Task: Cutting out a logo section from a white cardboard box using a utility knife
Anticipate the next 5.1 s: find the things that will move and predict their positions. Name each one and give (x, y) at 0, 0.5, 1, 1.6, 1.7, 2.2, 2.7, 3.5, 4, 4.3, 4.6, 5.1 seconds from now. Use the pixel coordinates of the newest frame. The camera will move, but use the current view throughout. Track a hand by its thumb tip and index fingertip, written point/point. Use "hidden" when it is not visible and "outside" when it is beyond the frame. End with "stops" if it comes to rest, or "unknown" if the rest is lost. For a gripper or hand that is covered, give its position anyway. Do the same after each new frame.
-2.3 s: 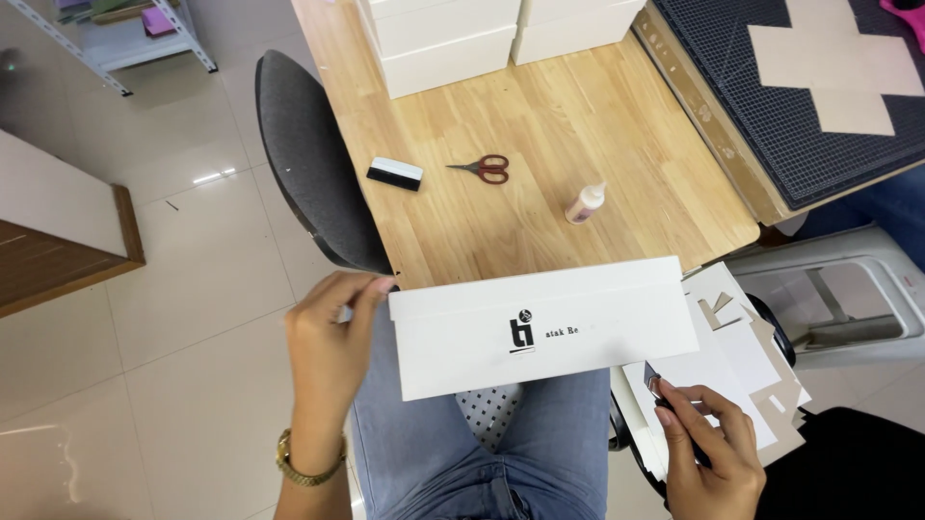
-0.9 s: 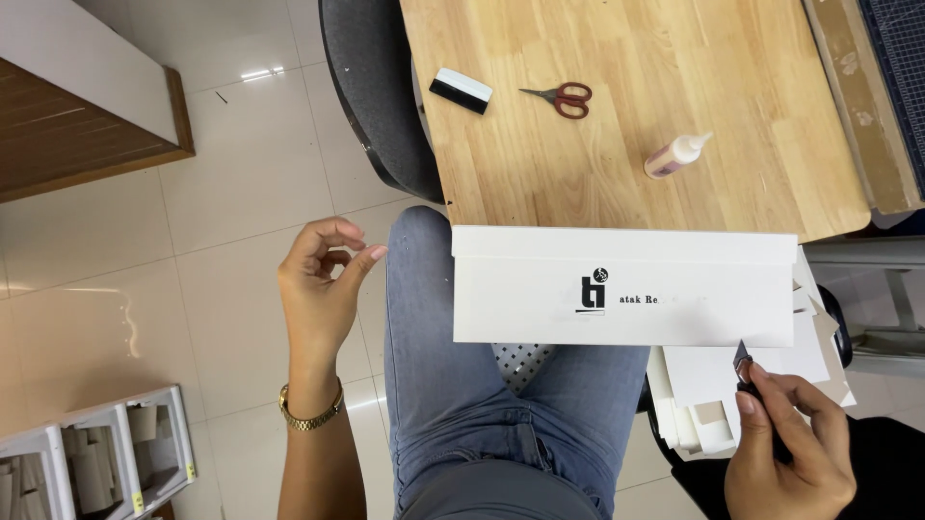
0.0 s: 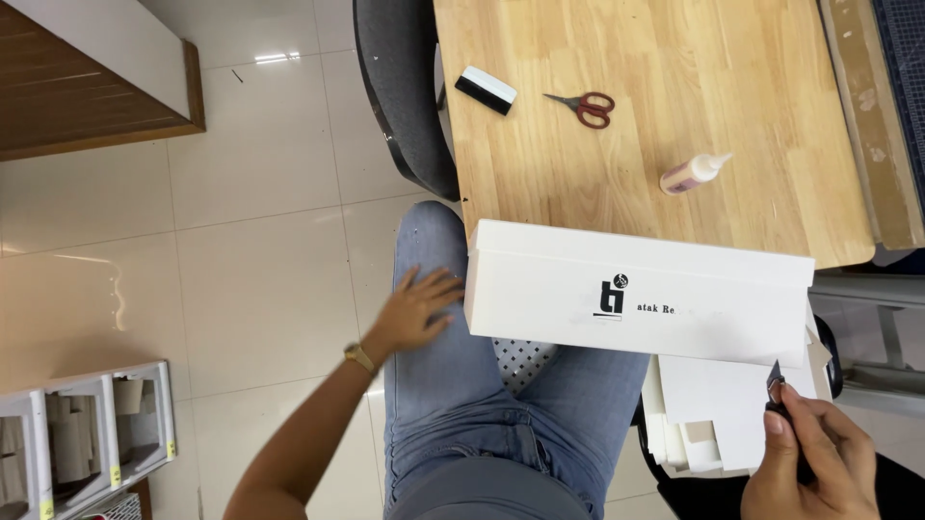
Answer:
blue and black utility knife: (792, 441) (794, 437) (800, 443) (814, 414) (819, 415) (773, 416) (752, 361) (780, 325) (789, 366) (766, 357) (760, 350) (759, 346)
white cardboard box with black logo: (639, 293) (639, 293) (639, 293) (639, 293) (639, 293) (639, 293) (639, 293) (590, 274) (599, 293) (596, 294) stops
left hand: (450, 308)/(461, 284) (425, 251)/(419, 221) (439, 285)/(450, 259) (566, 403)/(587, 375) (593, 387)/(608, 361) (597, 384)/(581, 378) (635, 440)/(649, 440) (515, 325)/(588, 217) (644, 352)/(675, 225) (653, 345)/(671, 218) (653, 341)/(664, 215) (649, 339)/(663, 215)
right hand: (775, 403)/(789, 387) (771, 405)/(790, 392) (780, 409)/(795, 396) (810, 392)/(824, 369) (812, 411)/(835, 378) (772, 401)/(776, 379) (707, 353)/(708, 326) (724, 320)/(712, 295) (719, 353)/(712, 331) (696, 347)/(684, 321) (689, 341)/(680, 317) (693, 336)/(679, 313)

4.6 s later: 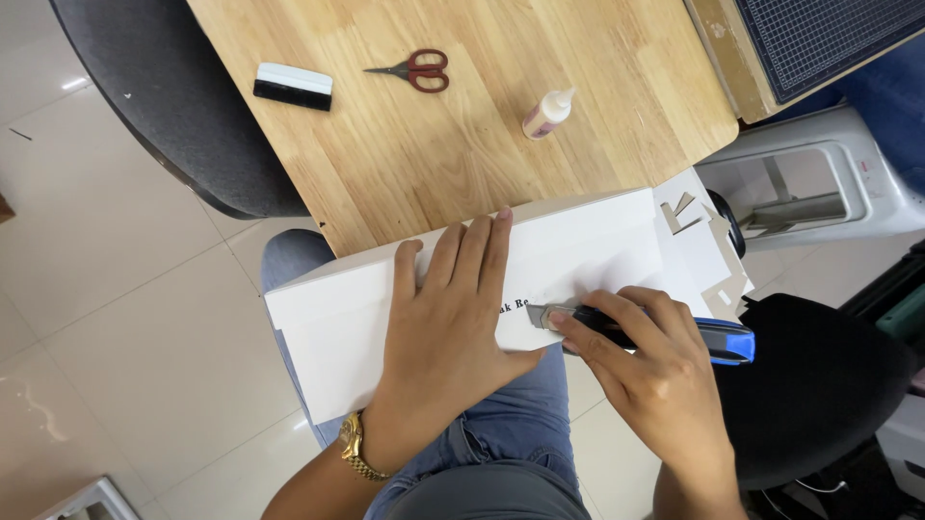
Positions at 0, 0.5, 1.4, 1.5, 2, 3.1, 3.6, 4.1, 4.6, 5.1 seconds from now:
left hand: (543, 342)/(502, 212) (538, 341)/(501, 212) (543, 338)/(503, 213) (541, 339)/(503, 213) (541, 334)/(506, 211) (546, 333)/(505, 210) (546, 335)/(505, 209) (547, 333)/(504, 211) (545, 332)/(505, 211) (547, 324)/(506, 209)

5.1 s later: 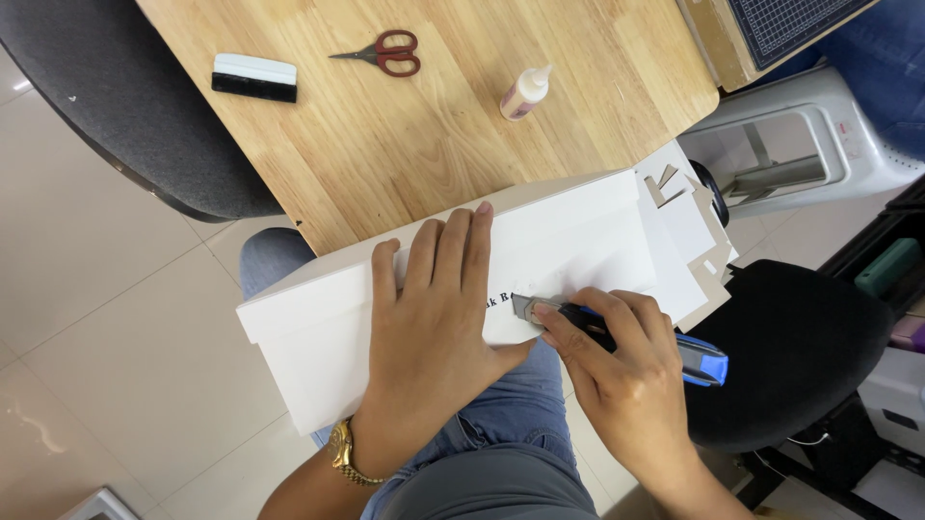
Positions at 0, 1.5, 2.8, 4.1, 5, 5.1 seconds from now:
blue and black utility knife: (620, 337) (675, 395) (632, 352) (612, 345) (638, 393) (639, 392)
white cardboard box with black logo: (454, 299) (483, 326) (456, 321) (452, 307) (449, 297) (449, 297)
left hand: (530, 322)/(479, 207) (552, 348)/(551, 358) (416, 294)/(410, 237) (466, 299)/(453, 252) (518, 366)/(518, 383) (516, 364)/(518, 377)
right hand: (556, 330)/(540, 307) (594, 375)/(592, 364) (565, 353)/(542, 332) (548, 343)/(537, 322) (559, 378)/(555, 377) (562, 381)/(555, 376)

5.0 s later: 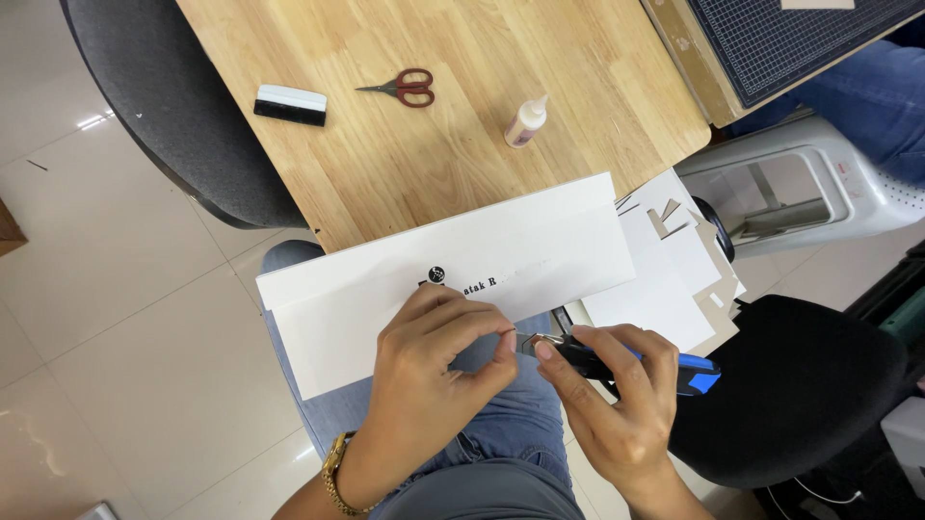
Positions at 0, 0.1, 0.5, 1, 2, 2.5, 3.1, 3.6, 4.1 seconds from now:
blue and black utility knife: (616, 360) (617, 359) (615, 352) (653, 344) (646, 340) (649, 334) (639, 315) (651, 308) (606, 318)
left hand: (507, 328)/(506, 338) (506, 326)/(506, 334) (486, 301)/(487, 312) (449, 281)/(460, 273) (355, 199)/(376, 192) (370, 176)/(367, 167) (478, 337)/(462, 240) (527, 420)/(524, 303) (498, 351)/(442, 216)
right hand: (547, 350)/(541, 342) (549, 353)/(541, 342) (552, 344)/(546, 333) (595, 330)/(602, 314) (585, 330)/(590, 311) (593, 326)/(599, 306) (586, 312)/(581, 295) (605, 300)/(607, 282) (560, 313)/(556, 293)

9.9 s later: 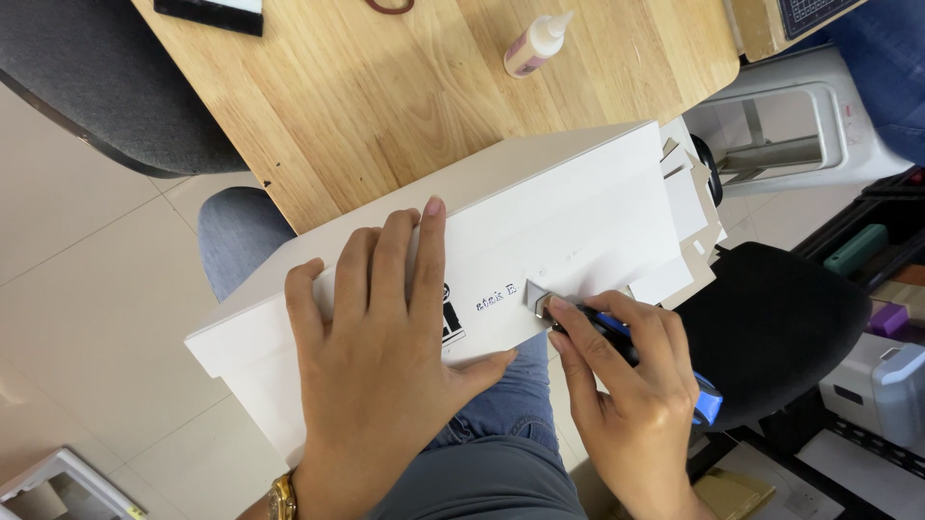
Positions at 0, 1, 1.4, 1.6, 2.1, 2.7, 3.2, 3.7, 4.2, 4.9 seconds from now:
blue and black utility knife: (623, 350) (665, 411) (670, 394) (683, 378) (673, 341) (641, 298) (633, 293) (628, 291) (621, 291) (620, 291)
white cardboard box with black logo: (447, 289) (443, 302) (443, 302) (443, 302) (443, 302) (443, 302) (443, 302) (430, 298) stops
left hand: (503, 334)/(429, 206) (568, 406)/(562, 414) (446, 369)/(451, 385) (242, 383)/(283, 387) (51, 350)/(12, 413) outside (290, 333)/(246, 285) (509, 339)/(430, 218) stops
right hand: (560, 327)/(558, 297) (577, 407)/(583, 408) (589, 376)/(602, 378) (614, 354)/(626, 351) (611, 329)/(603, 320) (567, 316)/(554, 304) (556, 310)/(543, 295) stops

